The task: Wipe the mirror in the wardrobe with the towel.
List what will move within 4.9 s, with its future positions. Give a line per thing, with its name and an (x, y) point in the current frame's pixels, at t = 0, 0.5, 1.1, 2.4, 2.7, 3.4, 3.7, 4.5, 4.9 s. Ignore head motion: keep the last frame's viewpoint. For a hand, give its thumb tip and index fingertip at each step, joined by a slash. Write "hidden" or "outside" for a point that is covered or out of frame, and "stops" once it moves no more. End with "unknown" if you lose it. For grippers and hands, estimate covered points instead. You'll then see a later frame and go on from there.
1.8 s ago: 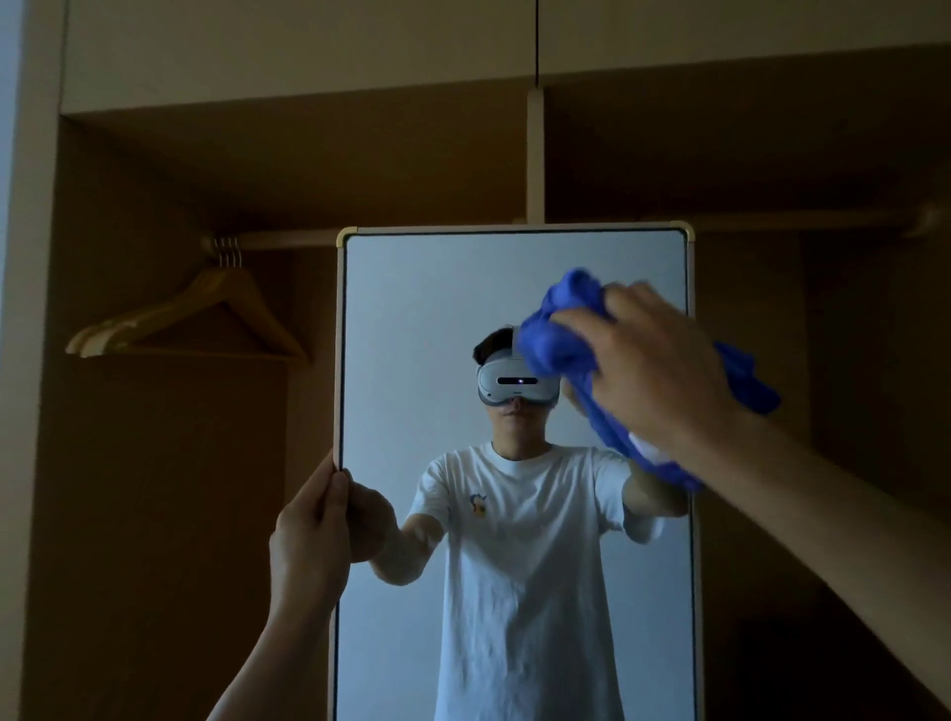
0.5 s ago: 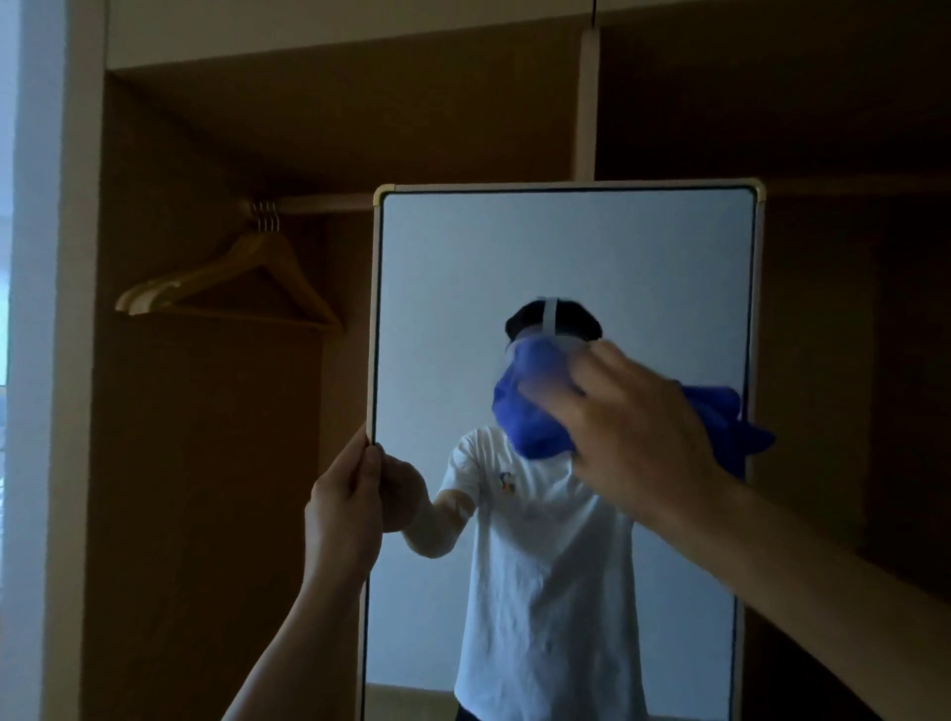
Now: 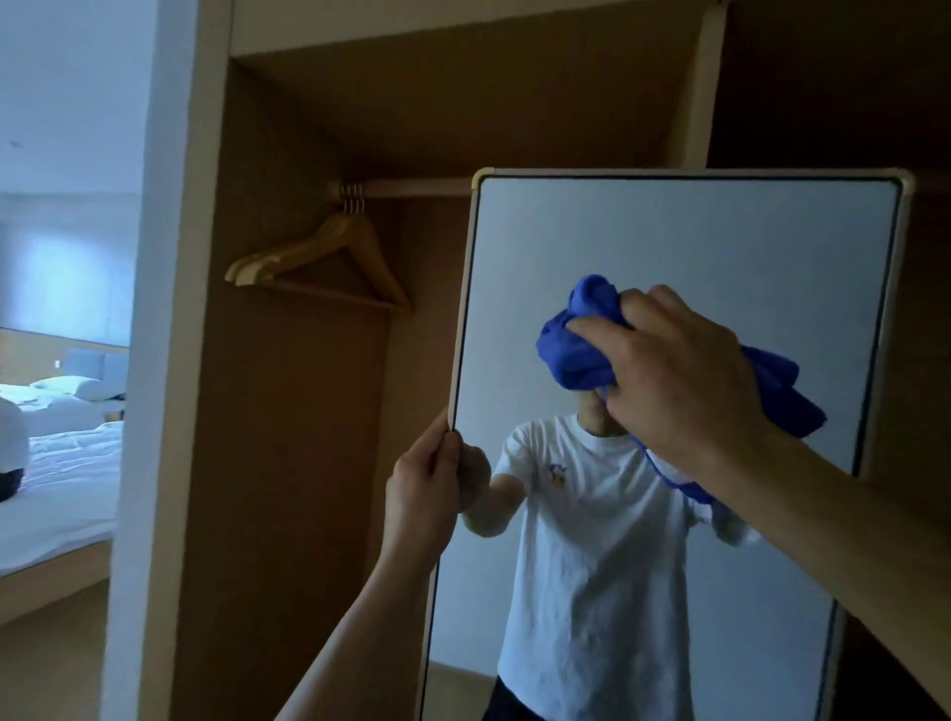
blue towel: (602, 349) (557, 335) (491, 389) (519, 558) (583, 408) (620, 415) (577, 610) (559, 518) (579, 620)
left hand: (450, 433)/(473, 441) (449, 451)/(467, 447) (449, 456)/(464, 434) (429, 547)/(465, 557) (434, 524)/(460, 526) (439, 544)/(468, 529) (440, 552)/(466, 534) (437, 564)/(463, 540) (432, 571)/(461, 552)
right hand: (621, 383)/(589, 338) (577, 354)/(543, 320) (517, 399)/(486, 383) (511, 577)/(480, 564) (603, 445)/(573, 388) (636, 440)/(602, 391) (588, 638)/(538, 597) (575, 537)/(542, 498) (579, 642)/(536, 607)

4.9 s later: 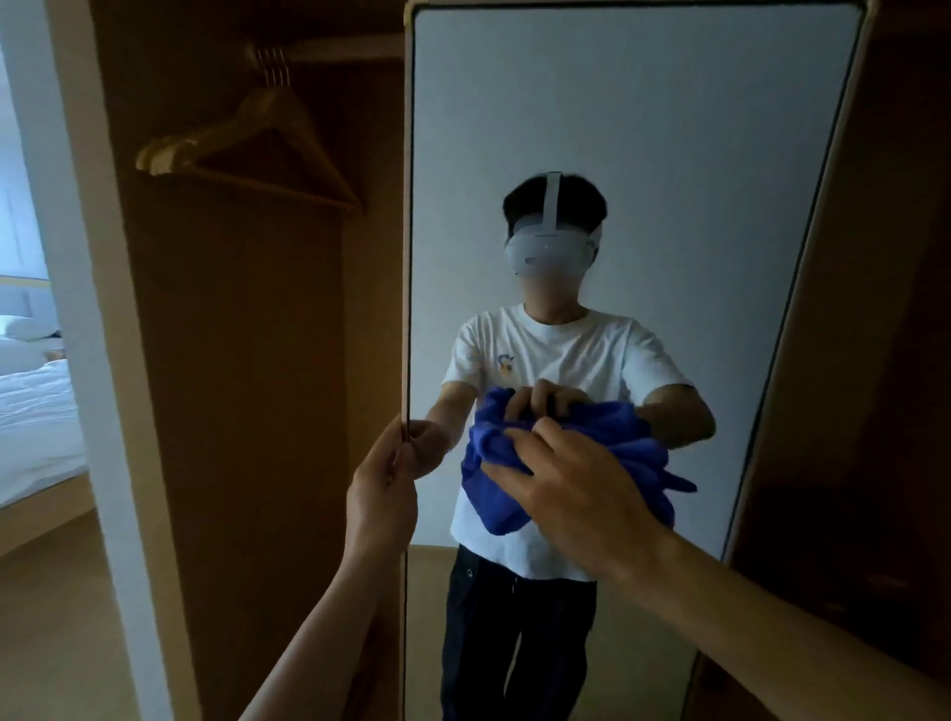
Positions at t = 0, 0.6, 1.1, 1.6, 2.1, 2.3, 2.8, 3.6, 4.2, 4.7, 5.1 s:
blue towel: (538, 468) (631, 471) (651, 490) (698, 483) (724, 464) (720, 477) (687, 517) (677, 519) (684, 532) (663, 599) (661, 614)
left hand: (405, 447)/(430, 429) (399, 451)/(410, 424) (399, 452)/(412, 426) (398, 448)/(414, 434) (398, 452)/(401, 428) (399, 452)/(402, 429) (399, 463)/(406, 444) (401, 501)/(422, 486) (406, 504)/(423, 504) (404, 514)/(418, 508) (407, 538)/(407, 520)
right hand: (538, 485)/(500, 463) (651, 491)/(598, 450) (683, 521)/(625, 473) (725, 527)/(676, 463) (741, 515)/(708, 444) (744, 528)/(705, 458) (711, 572)/(671, 497) (697, 551)/(663, 489) (712, 573)/(662, 505) (686, 619)/(636, 571) (663, 647)/(623, 609)

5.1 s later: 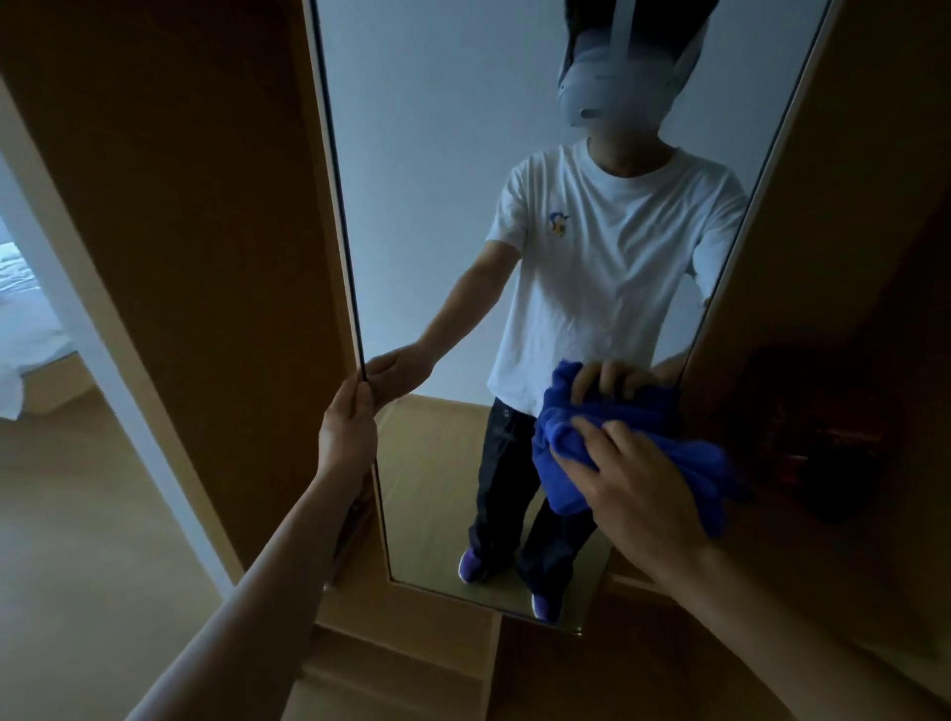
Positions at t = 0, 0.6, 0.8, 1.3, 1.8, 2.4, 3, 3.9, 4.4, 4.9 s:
blue towel: (602, 453) (586, 461) (572, 404) (529, 445) (524, 458) (498, 455) (455, 454) (396, 429) (604, 444) (582, 439)
left hand: (361, 382)/(366, 367) (357, 396)/(367, 381) (359, 398)/(368, 383) (358, 406)/(368, 393) (354, 415)/(368, 402) (351, 423)/(365, 412) (351, 428)/(361, 415) (354, 446)/(367, 429) (353, 443)/(366, 425) (350, 439)/(355, 417)
right hand: (600, 481)/(565, 449) (585, 479)/(549, 446) (587, 433)/(549, 376) (538, 473)/(502, 425) (526, 480)/(485, 442) (496, 479)/(457, 445) (442, 481)/(409, 442) (387, 448)/(357, 410) (590, 461)/(615, 407) (568, 455)/(599, 414)

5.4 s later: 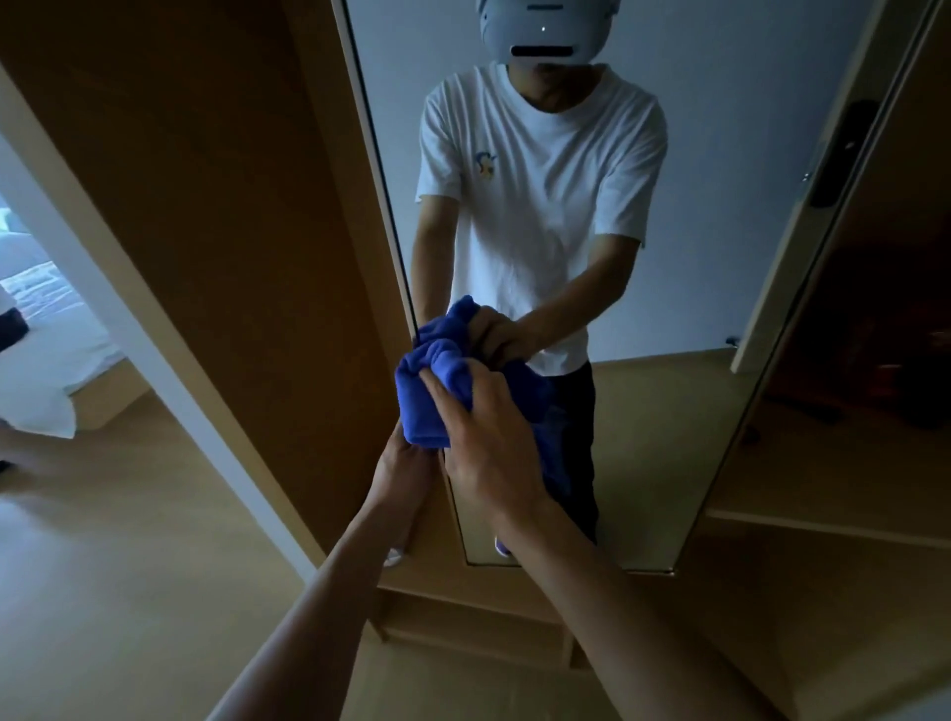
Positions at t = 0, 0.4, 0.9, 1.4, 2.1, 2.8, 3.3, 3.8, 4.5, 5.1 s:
blue towel: (446, 389) (625, 346) (598, 371) (534, 412) (481, 430) (511, 459) (532, 423) (570, 417) (612, 441) (639, 453)
left hand: (438, 425)/(452, 418) (436, 418)/(430, 385) (435, 426)/(430, 392) (433, 438)/(439, 415) (429, 446)/(450, 440) (431, 448)/(446, 435) (437, 453)/(444, 450) (435, 450)/(448, 456) (434, 448)/(445, 447) (434, 447)/(445, 444)
right hand: (441, 429)/(429, 366) (635, 385)/(603, 319) (604, 407)/(572, 347) (530, 433)/(497, 399) (474, 446)/(453, 419) (494, 490)/(477, 468) (536, 446)/(504, 398) (577, 440)/(542, 392) (607, 460)/(574, 420) (631, 481)/(601, 435)

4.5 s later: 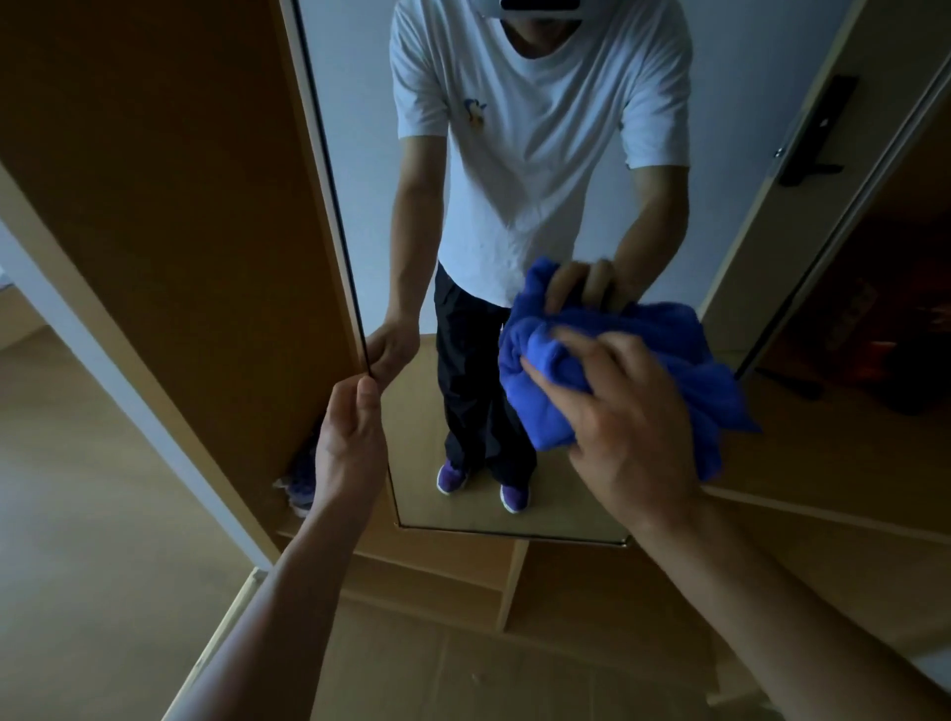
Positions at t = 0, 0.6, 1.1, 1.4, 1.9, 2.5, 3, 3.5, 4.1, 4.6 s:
blue towel: (587, 384) (617, 404) (660, 373) (667, 402) (698, 426) (728, 425) (724, 365) (411, 391) (513, 407) (505, 404)
left hand: (363, 379)/(379, 380) (364, 377)/(380, 376) (364, 378)/(380, 383) (363, 379)/(374, 381) (363, 381)/(376, 384) (365, 388)/(379, 392) (367, 391)/(391, 401) (352, 389)/(398, 392) (367, 399)/(397, 413) (368, 424)/(393, 432)
right hand: (578, 408)/(543, 353) (602, 438)/(573, 378) (649, 414)/(624, 342) (657, 438)/(631, 372) (684, 461)/(664, 392) (706, 442)/(723, 374) (707, 377)/(755, 331) (407, 412)/(402, 353) (507, 445)/(490, 376) (513, 437)/(485, 383)

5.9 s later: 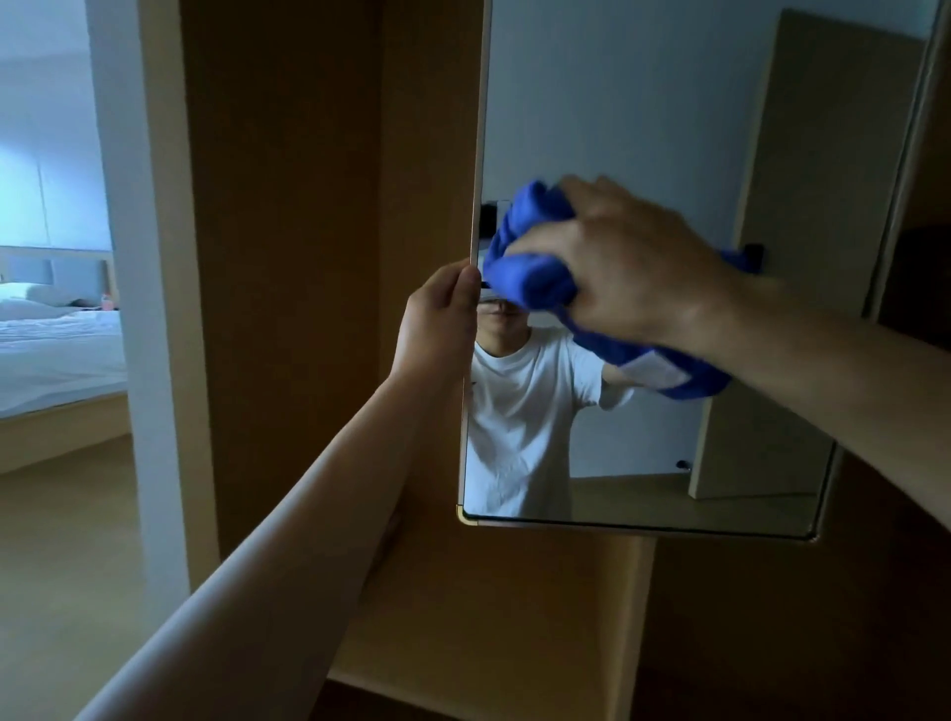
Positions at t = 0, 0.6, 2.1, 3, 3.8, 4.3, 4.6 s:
blue towel: (553, 268) (532, 259) (525, 324) (622, 339) (731, 276) (729, 346) (790, 293)
left hand: (467, 270)/(483, 287) (466, 276)/(492, 298) (461, 321)/(487, 360) (463, 336)/(482, 360) (479, 341)/(490, 376) (484, 341)/(496, 372) (479, 343)/(494, 368)
right hand: (553, 283)/(521, 250) (540, 271)/(508, 239) (530, 335)/(491, 308) (625, 367)/(588, 322) (736, 290)/(712, 245) (735, 374)/(694, 324) (791, 310)/(761, 255)

